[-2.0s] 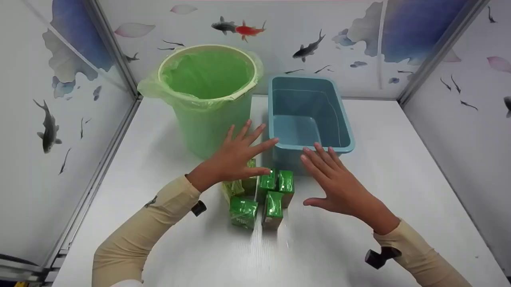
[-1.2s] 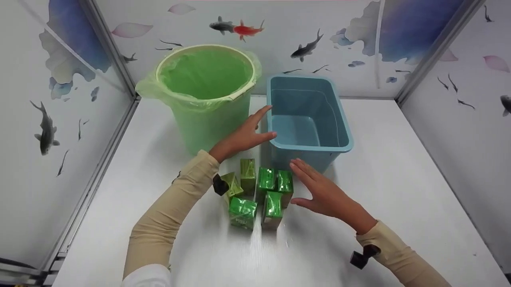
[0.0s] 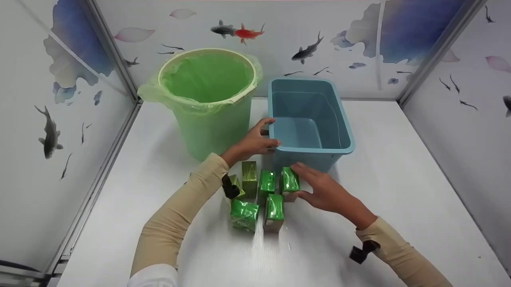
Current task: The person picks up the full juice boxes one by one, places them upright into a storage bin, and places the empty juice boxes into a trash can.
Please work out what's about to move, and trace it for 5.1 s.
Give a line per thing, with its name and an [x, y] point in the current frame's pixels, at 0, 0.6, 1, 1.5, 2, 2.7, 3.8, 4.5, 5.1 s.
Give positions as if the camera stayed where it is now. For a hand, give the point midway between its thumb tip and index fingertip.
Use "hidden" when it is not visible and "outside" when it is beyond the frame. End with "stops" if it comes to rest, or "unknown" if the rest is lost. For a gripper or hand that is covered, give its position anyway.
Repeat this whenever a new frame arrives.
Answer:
green and brown juice box: [290, 183] [308, 153] [311, 113] [312, 63] [298, 57] [288, 106] [284, 118] [285, 121] [288, 122]
left hand: [281, 132] [281, 134] [280, 135] [280, 138] [281, 140] stops
right hand: [296, 183] [321, 156] [324, 118] [323, 61] [304, 50] [295, 100] [289, 118] [288, 123] [290, 79]

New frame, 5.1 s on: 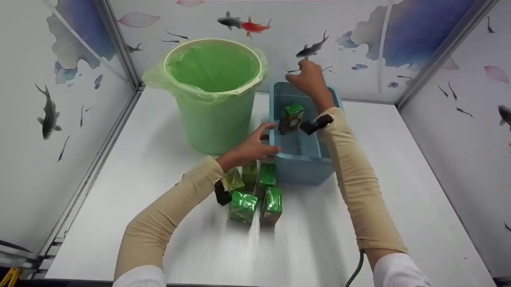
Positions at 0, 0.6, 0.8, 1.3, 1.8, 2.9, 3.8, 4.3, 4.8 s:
green and orange juice box: [271, 206] [271, 206] [271, 206] [271, 206] [271, 206] [272, 207] [275, 209] [286, 196] [315, 166]
right hand: [295, 75] [286, 66] [278, 91] [273, 168] [265, 199] [271, 204] [276, 208] [289, 198] [326, 172]

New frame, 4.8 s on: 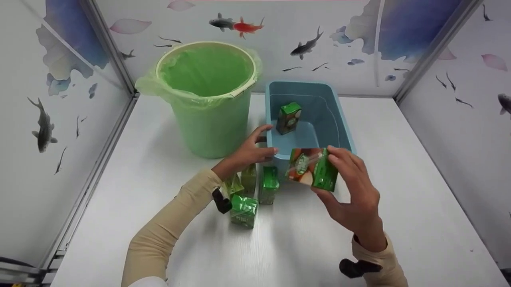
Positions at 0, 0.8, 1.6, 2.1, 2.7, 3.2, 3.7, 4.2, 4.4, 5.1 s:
green and orange juice box: [312, 168] [301, 115] [294, 120] [285, 118] [281, 121] [280, 128] stops
right hand: [324, 173] [305, 115] [291, 113] [285, 113] [282, 120] [282, 125] [283, 114] [293, 102] [296, 104] [308, 107]

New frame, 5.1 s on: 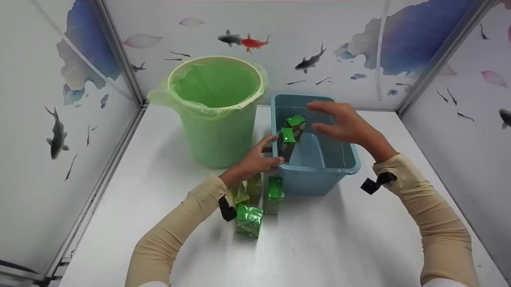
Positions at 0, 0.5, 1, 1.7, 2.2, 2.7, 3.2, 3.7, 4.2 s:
slim green juice box: [274, 195] [274, 195] [274, 195] [274, 195] [274, 196] [276, 202] [285, 193] [314, 157] [324, 117]
right hand: [313, 119] [301, 155] [296, 186] [285, 191] [281, 191] [283, 195] [296, 191] [329, 158] [340, 119]

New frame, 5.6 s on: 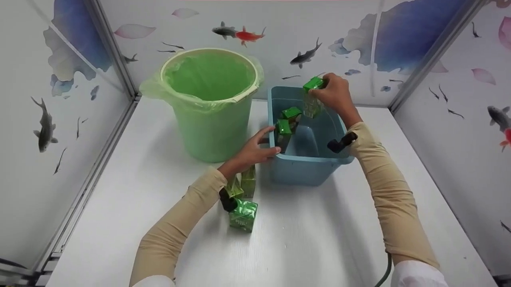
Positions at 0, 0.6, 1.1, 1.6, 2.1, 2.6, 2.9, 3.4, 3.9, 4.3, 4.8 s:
slim green juice box: [313, 97] [310, 122] [307, 125] [304, 128] [308, 133] stops
right hand: [319, 89] [315, 113] [313, 119] [318, 115] [316, 116] [311, 104] [314, 93] [323, 91] [311, 130] [288, 178] [254, 210]

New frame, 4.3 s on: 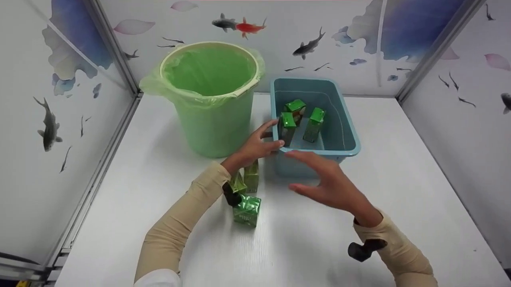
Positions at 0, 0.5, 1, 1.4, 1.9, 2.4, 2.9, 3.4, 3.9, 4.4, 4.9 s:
wide green juice box with straw: [247, 210] [247, 210] [246, 208] [245, 207] [245, 207] [245, 206] [244, 207] [244, 208] [249, 189] [266, 105] [248, 32]
left hand: [284, 133] [284, 133] [284, 133] [279, 122] [241, 83] [151, 42] [178, 77] stops
right hand: [291, 172] [258, 205] [254, 206] [254, 207] [253, 205] [254, 205] [254, 205] [254, 206] [262, 188] [290, 113] [266, 41]

